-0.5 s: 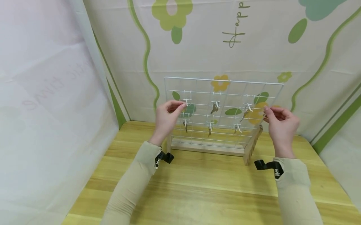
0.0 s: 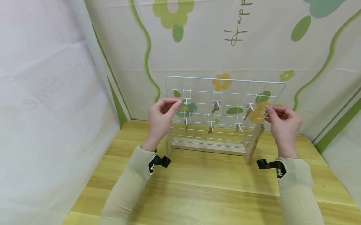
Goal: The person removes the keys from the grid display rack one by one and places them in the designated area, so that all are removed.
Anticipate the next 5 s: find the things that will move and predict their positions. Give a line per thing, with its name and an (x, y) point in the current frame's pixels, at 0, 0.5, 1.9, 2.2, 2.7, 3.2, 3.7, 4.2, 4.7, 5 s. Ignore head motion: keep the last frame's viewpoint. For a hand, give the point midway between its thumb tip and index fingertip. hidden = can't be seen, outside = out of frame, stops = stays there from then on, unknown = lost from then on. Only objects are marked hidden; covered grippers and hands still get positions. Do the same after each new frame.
silver key: (182, 108) (170, 134) (169, 166) stops
left hand: (180, 102) (168, 127) (171, 162) (172, 161) (173, 160) (181, 135) (195, 124) (211, 110) (218, 107) (217, 104)

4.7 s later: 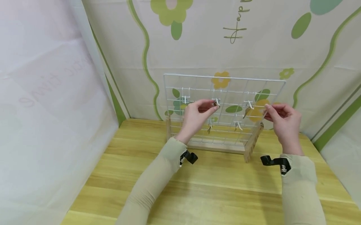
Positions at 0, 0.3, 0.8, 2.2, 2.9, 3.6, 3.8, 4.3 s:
silver key: (215, 104) (216, 106) (215, 106) (196, 133) (186, 167) stops
left hand: (217, 105) (217, 102) (216, 102) (197, 128) (187, 162) stops

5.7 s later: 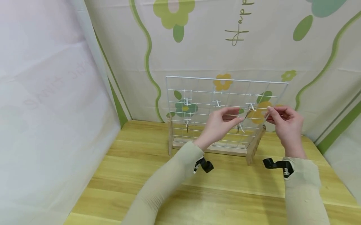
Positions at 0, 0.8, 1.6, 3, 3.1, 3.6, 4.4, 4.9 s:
silver key: (248, 113) (248, 113) (251, 116) (209, 161) (205, 165) (202, 170) stops
left hand: (244, 115) (254, 107) (254, 111) (210, 156) (207, 160) (202, 166) stops

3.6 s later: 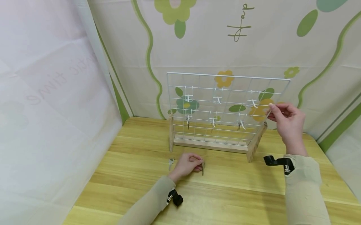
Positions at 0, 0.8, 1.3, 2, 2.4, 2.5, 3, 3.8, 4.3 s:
left hand: (203, 163) (204, 165) (204, 163) (170, 97) stops

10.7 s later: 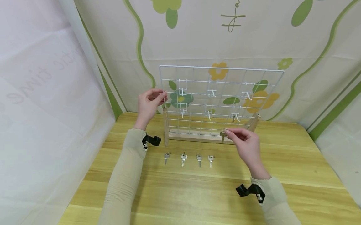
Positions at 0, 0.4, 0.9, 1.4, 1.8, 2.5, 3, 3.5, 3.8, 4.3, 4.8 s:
silver key: (223, 135) (229, 144) (226, 158) stops
silver key: (234, 119) (234, 119) (234, 119) (234, 119) (234, 119) (234, 119) (234, 119) (235, 121) (236, 125) (239, 130) (240, 142)
right hand: (228, 132) (233, 138) (229, 153) (226, 156) (227, 156) (230, 150) (239, 122) (238, 118) (239, 119) (244, 126) (246, 139)

